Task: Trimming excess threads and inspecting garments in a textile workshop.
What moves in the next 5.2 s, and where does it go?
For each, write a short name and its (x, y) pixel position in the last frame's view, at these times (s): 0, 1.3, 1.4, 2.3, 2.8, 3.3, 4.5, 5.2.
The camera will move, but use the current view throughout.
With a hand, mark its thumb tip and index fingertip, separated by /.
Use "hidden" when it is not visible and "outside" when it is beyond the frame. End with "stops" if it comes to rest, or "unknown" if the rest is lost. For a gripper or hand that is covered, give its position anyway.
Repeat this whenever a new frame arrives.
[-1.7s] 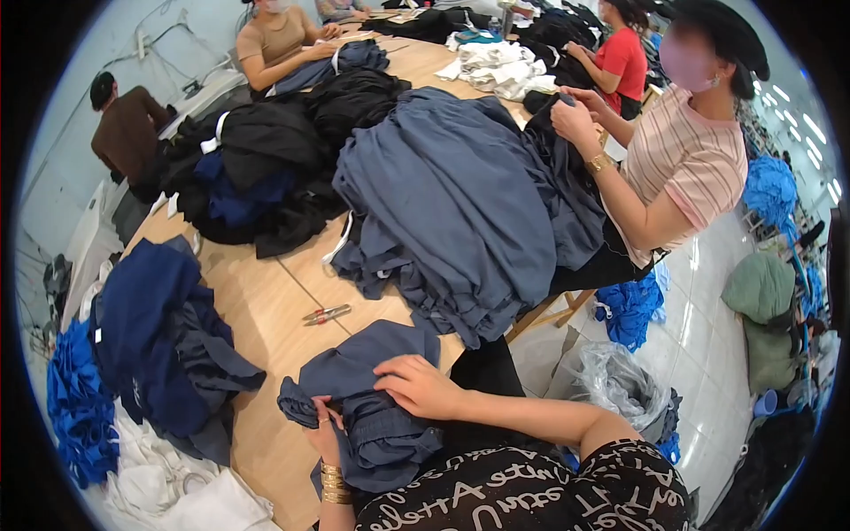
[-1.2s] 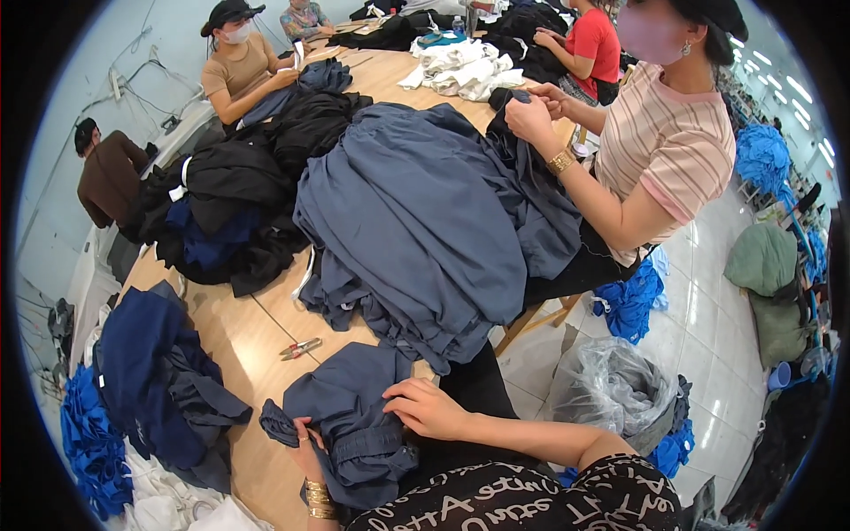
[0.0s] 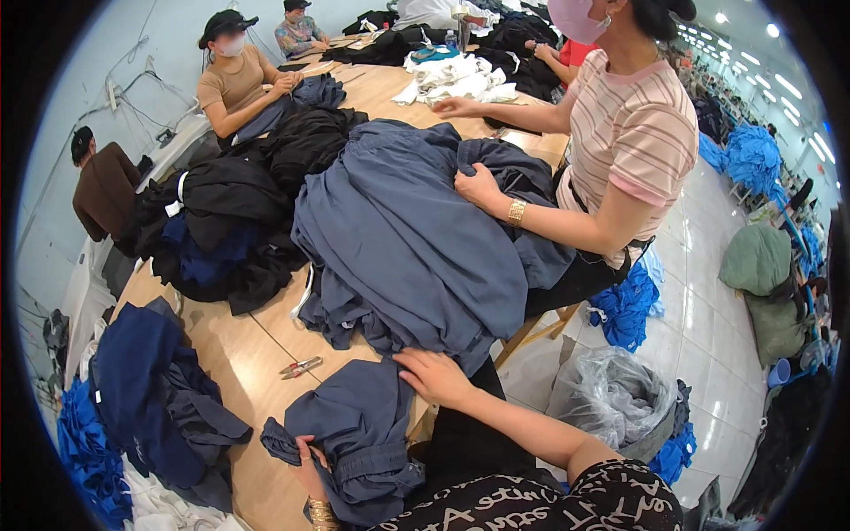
gray elastic-waist pants: (352, 435) (350, 435) (356, 432) (364, 435) (353, 433) (354, 441) (355, 430) (362, 421)
stack of gray pants: (405, 239) (429, 245) (425, 247) (368, 272) (264, 348) stops
looped white fabric strip: (301, 297) (301, 297) (301, 297) (301, 297) (326, 315) (330, 221) hidden hidden
crumpled dark gray garment: (199, 422) (199, 422) (199, 422) (199, 422) (199, 422) (199, 422) (199, 422) (199, 468)
left hand: (297, 438)/(312, 441) (287, 426)/(301, 427) (290, 426)/(305, 428) (303, 441)/(318, 438) (311, 433)/(322, 431) (315, 421)/(332, 428) (303, 411)/(318, 399) (299, 397)/(315, 387)
right hand: (404, 376)/(401, 358) (408, 360)/(398, 343) (411, 360)/(401, 343) (412, 300)/(400, 271) (343, 289)/(337, 287) (305, 176)/(289, 177) (205, 467)/(198, 491) (215, 431)/(199, 451)

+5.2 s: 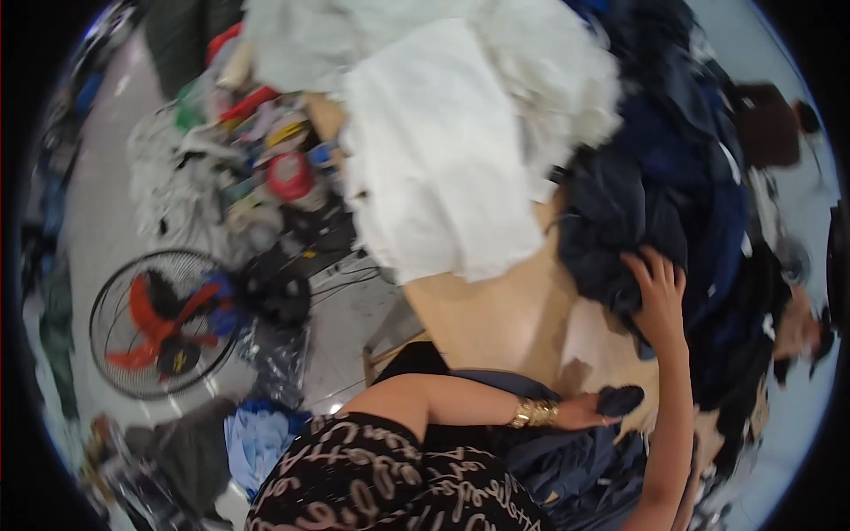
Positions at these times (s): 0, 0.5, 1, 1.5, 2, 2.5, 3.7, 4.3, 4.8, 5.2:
gray elastic-waist pants: (564, 451) (563, 451) (563, 450) (558, 451) (539, 457) (548, 461) (562, 436) (563, 438) (561, 438) (569, 443)
crumpled dark gray garment: (614, 232) (595, 243) (625, 262) (604, 254) (597, 248) (613, 251) stops
long white fabric strip: (604, 79) (604, 79) (604, 79) (604, 79) (604, 79) (628, 97) (643, 382) (646, 512) (670, 412) (696, 440)
left hand: (616, 420)/(605, 417) (614, 413)/(610, 407) (616, 417)/(611, 413) (613, 416)/(607, 411) (604, 418)/(605, 408) (606, 420)/(603, 414) (566, 400)/(556, 406) (579, 401)/(564, 404) (576, 399)/(558, 406) (603, 412)/(608, 391)
right hand: (640, 304)/(632, 257) (646, 346)/(659, 314) (663, 237)/(664, 241) (603, 235)/(607, 221) (616, 153)/(628, 151) (643, 137)/(647, 146) outside (750, 508)/(757, 496) (624, 402)/(630, 387) (620, 417)/(622, 410)

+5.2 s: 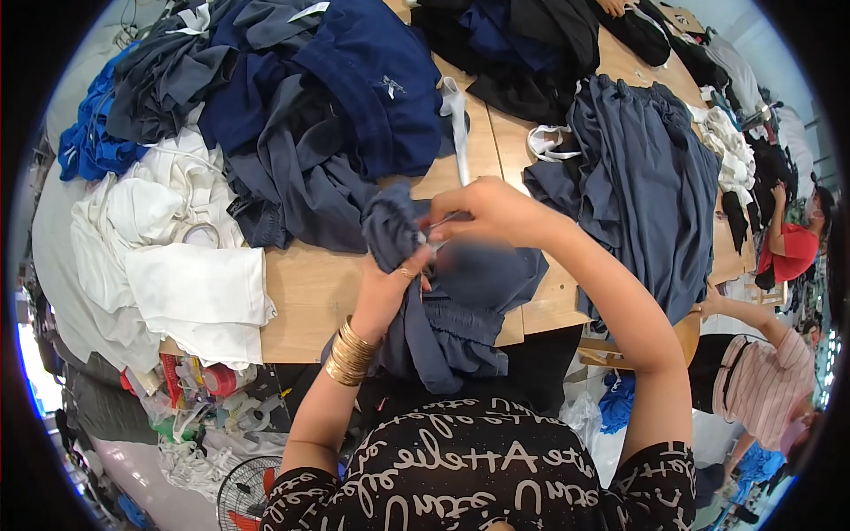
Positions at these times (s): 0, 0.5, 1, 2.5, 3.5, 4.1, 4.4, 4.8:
gray elastic-waist pants: (452, 299) (437, 292) (423, 293) (433, 298) (428, 300) stops
red-handled thread snips: (511, 191) (511, 191) hidden (466, 288) (455, 290) (453, 286) (460, 289) (463, 293)
long white fabric strip: (461, 153) (520, 178) (495, 164) (516, 176) stops
left hand: (426, 251)/(422, 228) (388, 252)/(385, 250) (414, 244)/(416, 221) (426, 264)/(417, 262) (431, 275)/(421, 261) stops
right hand: (444, 231)/(447, 221) (560, 156)/(564, 162) (477, 230)/(485, 224) (460, 264)/(452, 308) (451, 263)/(458, 309) (449, 258)/(461, 306) (457, 257)/(466, 303) (456, 262)/(469, 310)

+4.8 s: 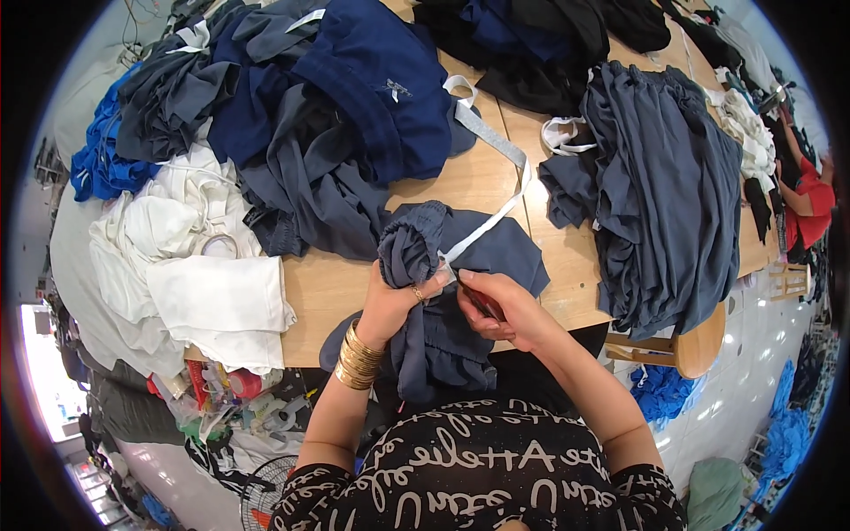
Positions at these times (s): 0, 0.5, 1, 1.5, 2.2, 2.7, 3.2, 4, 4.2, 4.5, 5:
gray elastic-waist pants: (438, 305) (446, 301) (437, 323) (437, 301) (431, 295) (427, 328) (457, 305) (488, 295) (490, 297) (494, 297) (493, 303)
red-handled thread snips: (478, 297) (480, 290) hidden hidden hidden (496, 147) stops
thin white drawstring strip: hidden hidden hidden hidden hidden hidden (491, 302) (521, 288) (526, 287) (530, 289) hidden
left hand: (446, 279)/(437, 263) (450, 279)/(440, 260) (469, 274)/(466, 259) (439, 255)/(433, 243) (440, 253)/(429, 245) (427, 286)/(404, 251) (485, 301)/(479, 289) (509, 303)/(507, 286) (508, 300)/(507, 294) (517, 301)/(514, 292) (483, 290)/(479, 280)
right hand: (468, 266)/(482, 315) (467, 263)/(484, 310) (519, 196)/(511, 220) (475, 202)/(473, 199) (443, 234)/(457, 218) (451, 275)/(446, 270) (509, 300)/(510, 293) (535, 303)/(540, 294) (537, 304)/(544, 295) (541, 306)/(550, 298) (518, 314)/(535, 316)

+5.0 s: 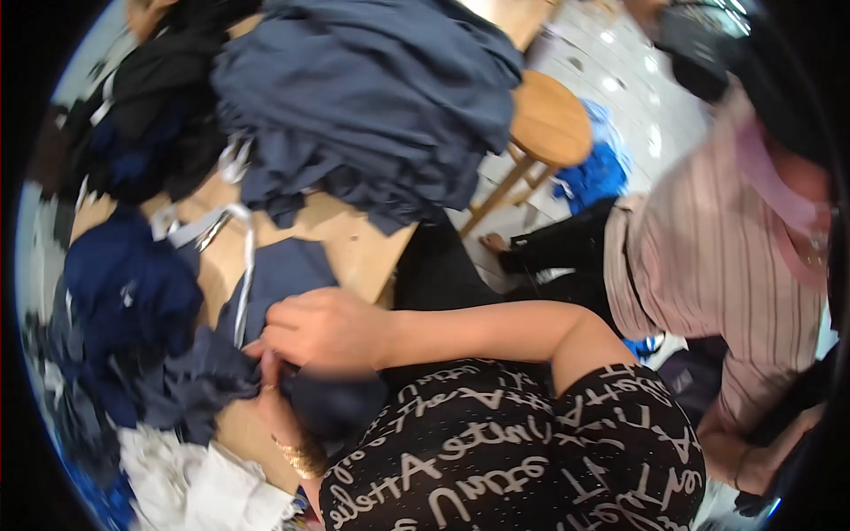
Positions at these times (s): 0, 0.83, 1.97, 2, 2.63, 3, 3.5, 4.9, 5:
gray elastic-waist pants: (292, 345) (304, 325) (304, 320) (302, 321) (300, 322) (299, 323) (299, 327) (293, 345) (297, 340)
thin white drawstring strip: hidden hidden hidden hidden hidden hidden (282, 330) (316, 321) (318, 317)
left hand: (272, 349)/(266, 343) (274, 341)/(269, 332) (281, 339)/(279, 327) (278, 339)/(275, 328) (268, 341)/(275, 328) (268, 345)/(271, 330) (282, 339)/(278, 331) (327, 342)/(311, 328) (330, 343)/(313, 327)
right hand: (280, 356)/(291, 344) (294, 339)/(310, 330) (301, 330)/(314, 320) (302, 333)/(312, 322) (298, 338)/(304, 328) (296, 342)/(302, 330) (299, 331)/(312, 321) (324, 313)/(325, 302) (323, 321)/(325, 310)

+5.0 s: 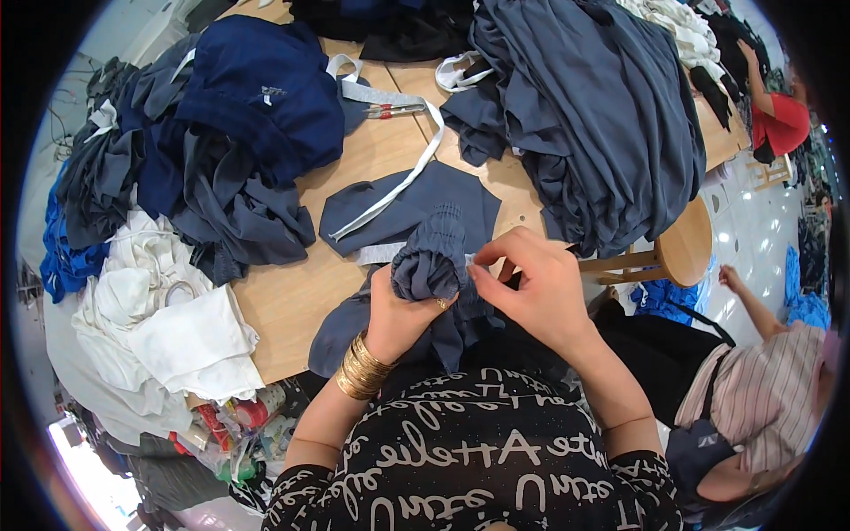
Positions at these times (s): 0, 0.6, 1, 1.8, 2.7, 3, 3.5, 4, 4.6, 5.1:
gray elastic-waist pants: (425, 265) (424, 263) (415, 266) (408, 261) (397, 274) (398, 278) (404, 275) (407, 270) (391, 272) (401, 250)
thin white drawstring strip: (470, 262) (469, 254) (460, 250) (470, 231) (484, 181) (477, 129) (499, 36) (471, 46) (415, 70) (415, 70)
short white fabric scrap: hidden hidden hidden hidden hidden hidden hidden (396, 289) (385, 246) (553, 165)
left hand: (456, 290)/(449, 265) (466, 276)/(456, 258) (457, 267)/(448, 255) (459, 245)/(442, 226) (356, 273)/(354, 265) (356, 285)/(354, 276) (366, 293)/(357, 272) (370, 296)/(361, 276) (369, 251)/(365, 244) (422, 219)/(424, 220)
right hand: (480, 269)/(490, 262) (483, 266)/(490, 261) (472, 255)/(472, 251) (486, 226)/(494, 226) (659, 69)/(656, 83) outside unknown

